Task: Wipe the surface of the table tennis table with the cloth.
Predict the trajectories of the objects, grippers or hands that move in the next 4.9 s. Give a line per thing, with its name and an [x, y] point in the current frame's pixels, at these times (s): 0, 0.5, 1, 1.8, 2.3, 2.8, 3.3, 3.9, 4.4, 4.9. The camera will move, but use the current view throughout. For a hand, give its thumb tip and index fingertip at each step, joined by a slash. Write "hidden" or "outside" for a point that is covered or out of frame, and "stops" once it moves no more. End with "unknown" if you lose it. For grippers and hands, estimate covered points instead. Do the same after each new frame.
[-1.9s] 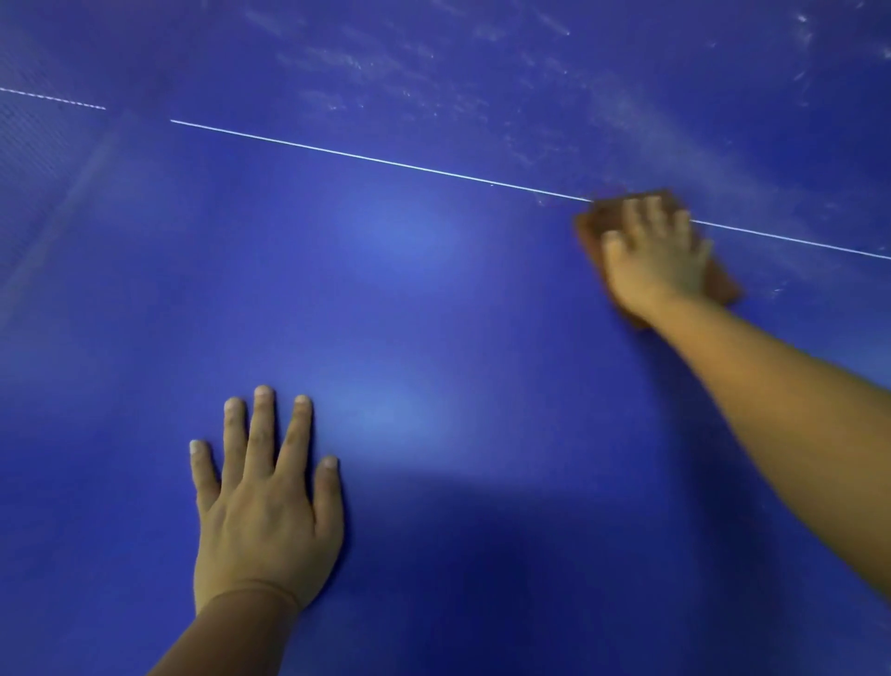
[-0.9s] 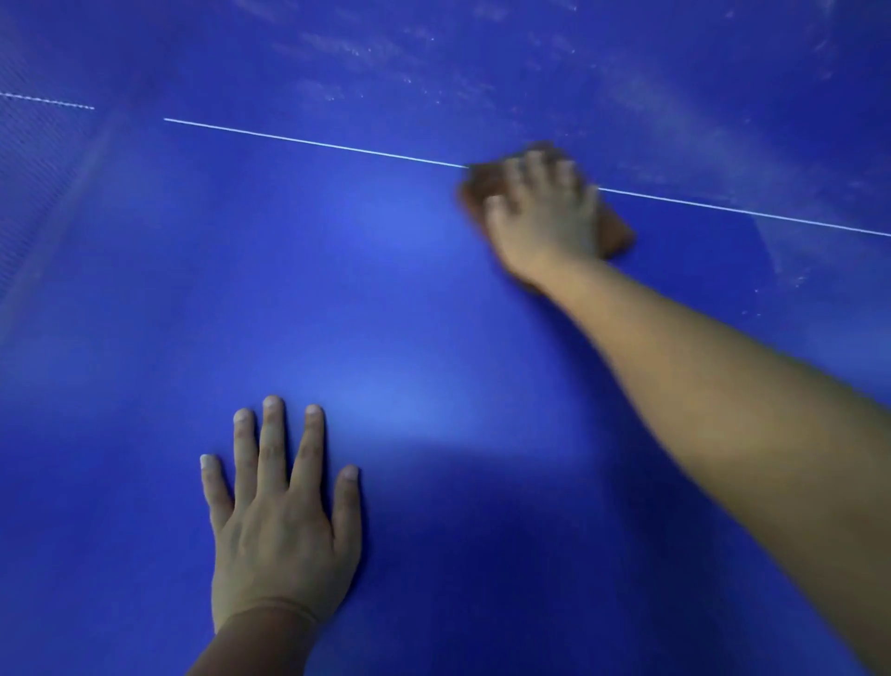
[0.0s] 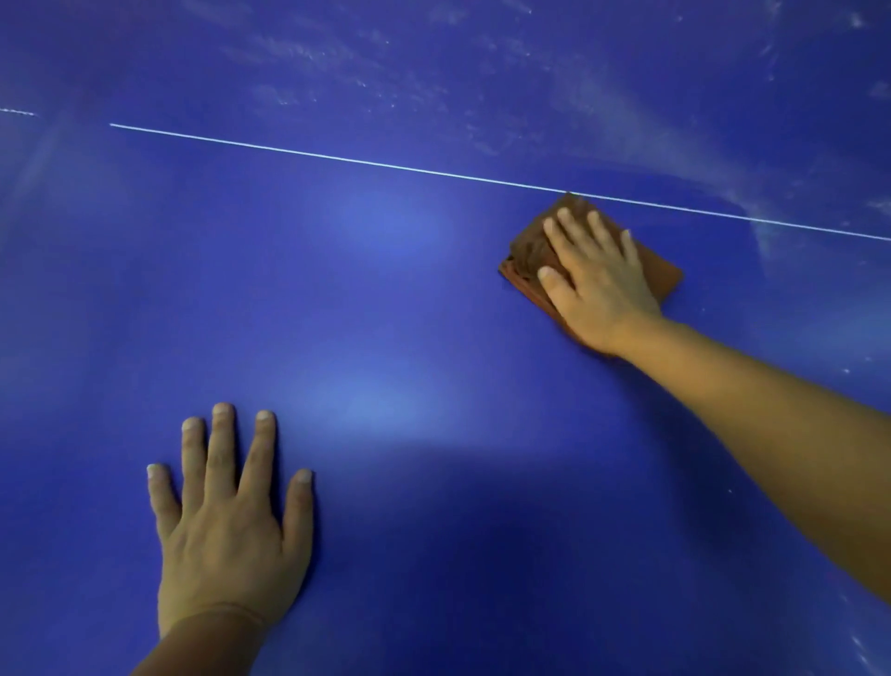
folded brown cloth: [589, 272] [677, 369] [691, 477] [775, 622] outside outside outside outside outside outside
left hand: [297, 474]/[257, 423] [300, 476]/[257, 422] [307, 476]/[260, 415] outside outside outside outside outside outside outside
right hand: [544, 269]/[556, 223] [634, 391]/[620, 333] [645, 507]/[622, 435] [711, 594]/[741, 530] outside outside outside outside [793, 664]/[838, 613] outside

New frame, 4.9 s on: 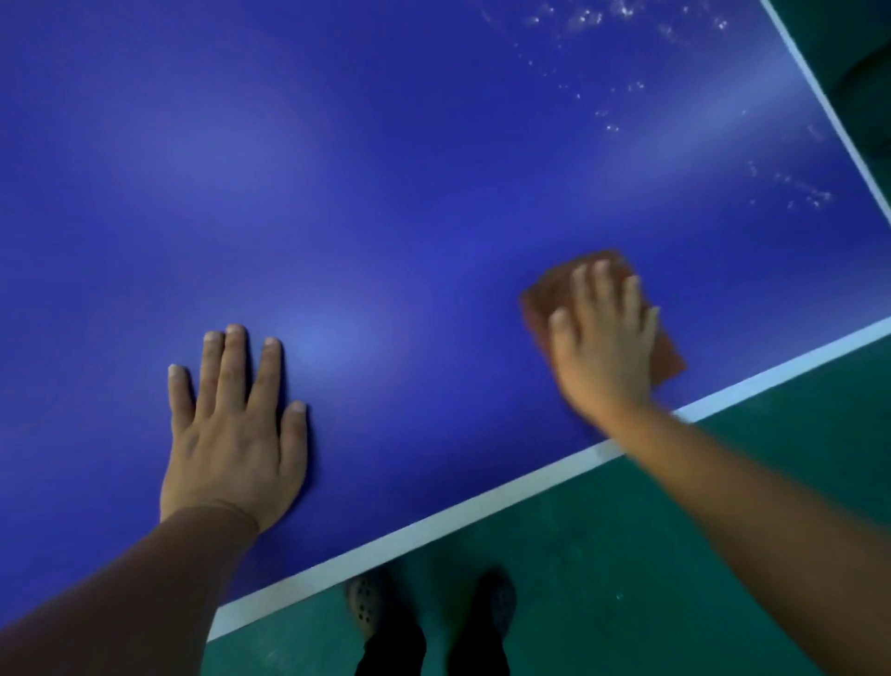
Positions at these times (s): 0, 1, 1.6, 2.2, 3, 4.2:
folded brown cloth: [601, 328] [573, 333] [537, 153] outside outside outside
left hand: [291, 400]/[262, 346] [294, 401]/[268, 344] [409, 211]/[373, 188] [393, 95]/[344, 82] [387, 121]/[350, 101] [388, 122]/[347, 100]
right hand: [562, 314]/[583, 274] [531, 326]/[543, 280] [511, 179]/[483, 145] outside [380, 2]/outside outside

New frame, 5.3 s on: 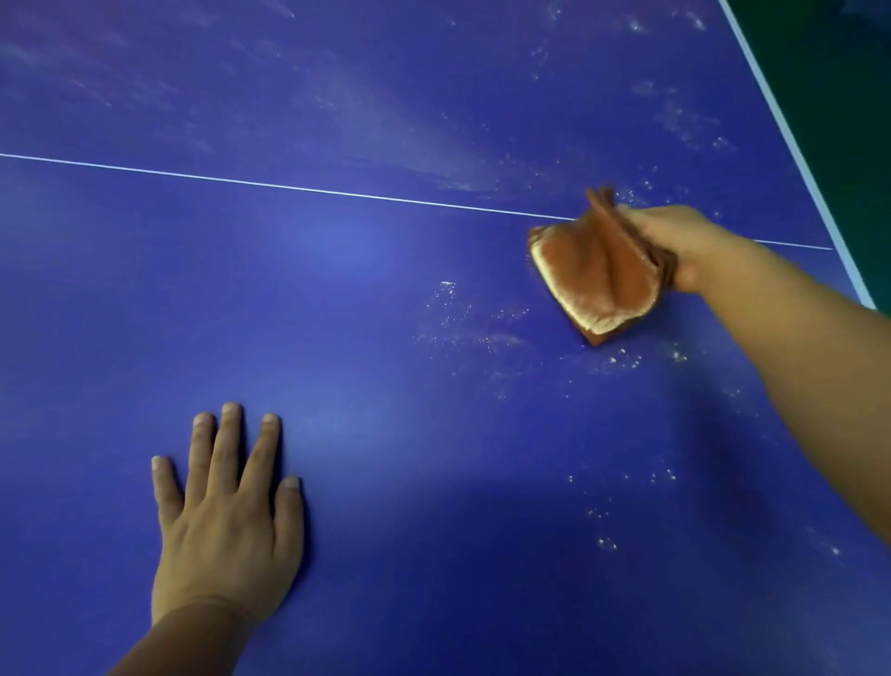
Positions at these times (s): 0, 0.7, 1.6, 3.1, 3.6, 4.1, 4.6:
folded brown cloth: [601, 270] [432, 390] [667, 280] [590, 346] [642, 442] outside outside
left hand: [285, 477]/[263, 421] [282, 475]/[262, 420] [284, 477]/[264, 422] [286, 480]/[264, 418] [258, 568]/[247, 469] outside outside
right hand: [607, 207]/[605, 230] [410, 440]/[386, 396] [628, 258]/[637, 234] [543, 357]/[547, 313] [590, 448]/[592, 395] outside outside

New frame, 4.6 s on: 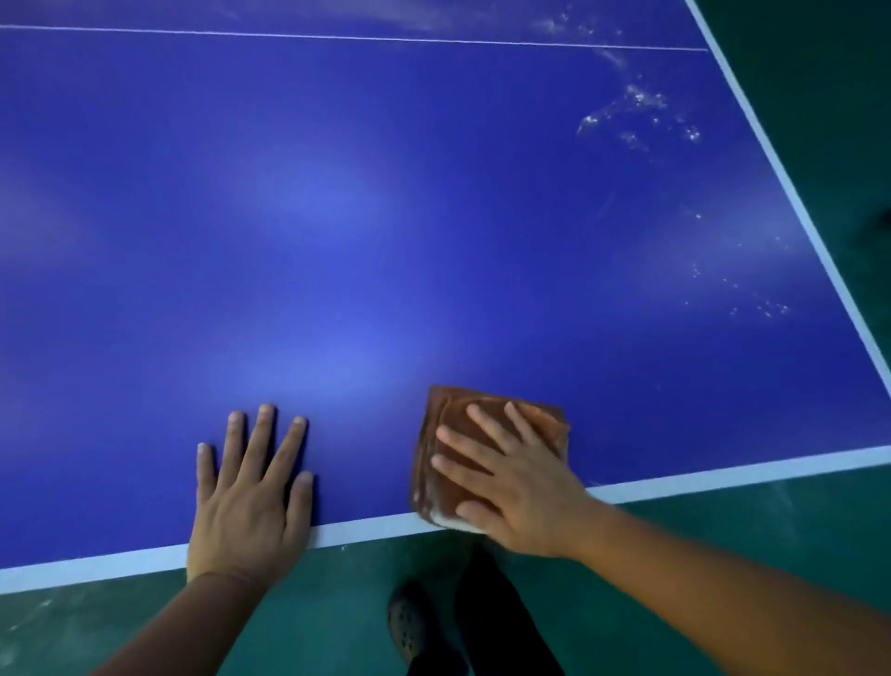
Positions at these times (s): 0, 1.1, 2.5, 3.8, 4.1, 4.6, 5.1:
folded brown cloth: [490, 460] [519, 433] [790, 379] [881, 392] [744, 373] [631, 332] [811, 296]
left hand: [302, 474]/[293, 424] [308, 475]/[300, 425] [623, 442]/[579, 395] [622, 441]/[581, 395] [619, 441]/[576, 395] [617, 441]/[567, 398] [619, 442]/[575, 401]
right hand: [462, 503]/[440, 455] [482, 459]/[477, 412] [759, 390]/[738, 356] [846, 382]/[841, 356] [712, 390]/[696, 352] [602, 349]/[590, 313] [776, 281]/[782, 261]

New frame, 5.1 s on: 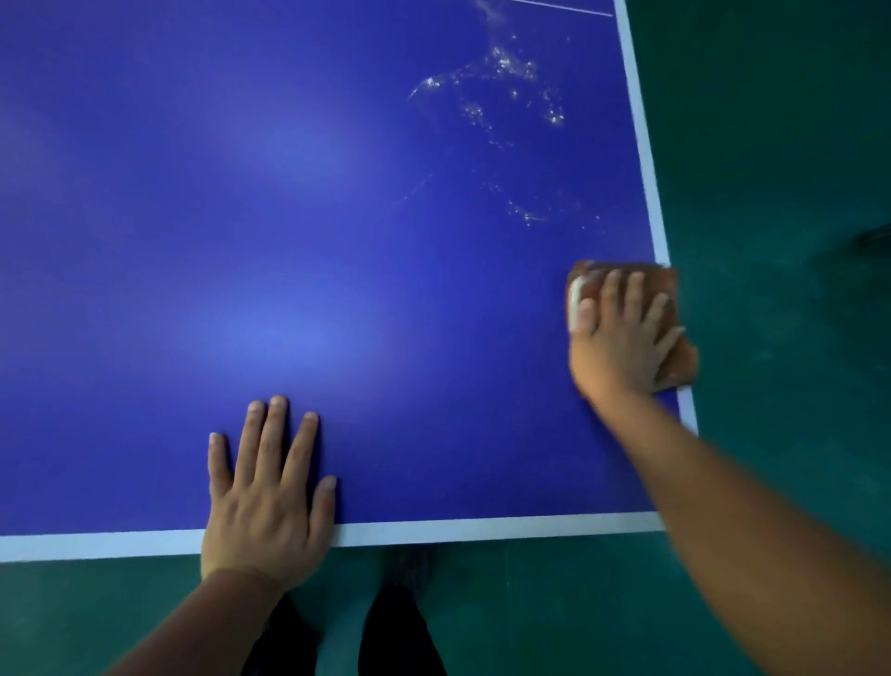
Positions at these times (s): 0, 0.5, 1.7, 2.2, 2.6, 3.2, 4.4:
folded brown cloth: [628, 328] [630, 291] [502, 319] [496, 188] [432, 207] [608, 185] [638, 379]
left hand: [326, 477]/[301, 420] [327, 476]/[300, 417] [262, 309]/[231, 268] [280, 287]/[270, 250] [282, 286]/[275, 253] [305, 290]/[277, 248] [470, 357]/[447, 315]
right hand: [589, 305]/[613, 282] [594, 276]/[611, 246] [455, 307]/[477, 276] [460, 174]/[479, 147] [391, 210]/[404, 175] [575, 186]/[581, 159] [618, 420]/[584, 379]

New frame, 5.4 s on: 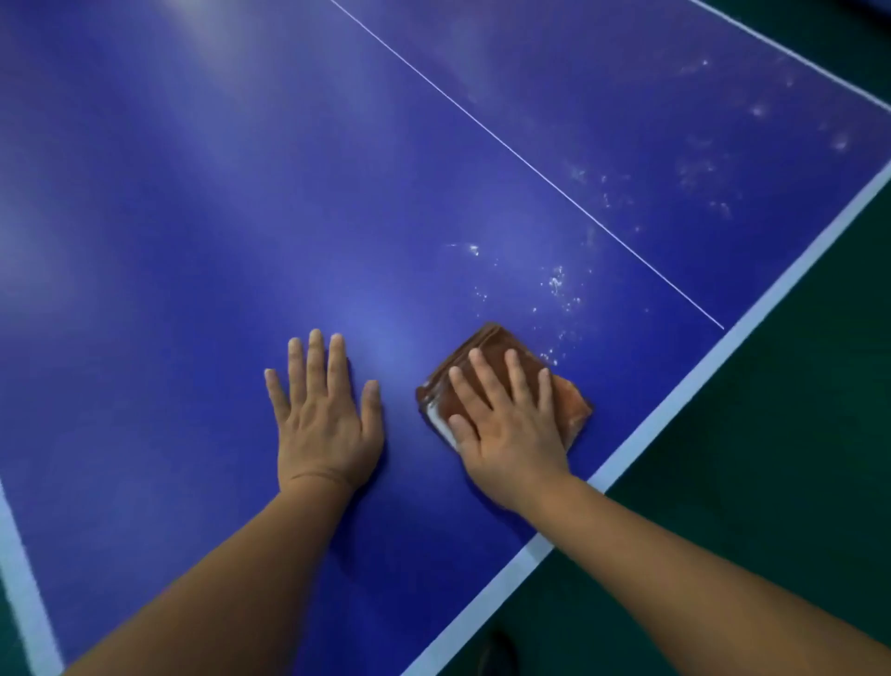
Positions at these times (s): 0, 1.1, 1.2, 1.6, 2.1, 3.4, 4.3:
folded brown cloth: [501, 400] [476, 249] [444, 253] [494, 276] [547, 271] [709, 324] [657, 300]
left hand: [370, 382]/[330, 339] [366, 375]/[340, 349] [365, 376]/[339, 349] [366, 375]/[341, 348] [366, 378]/[339, 350] [366, 383]/[339, 352] [397, 390]/[388, 355]
right hand: [457, 415]/[462, 374] [436, 246]/[446, 215] [409, 267]/[405, 233] [462, 287]/[455, 255] [514, 280]/[512, 247] [670, 315]/[673, 291] [624, 296]/[624, 267]

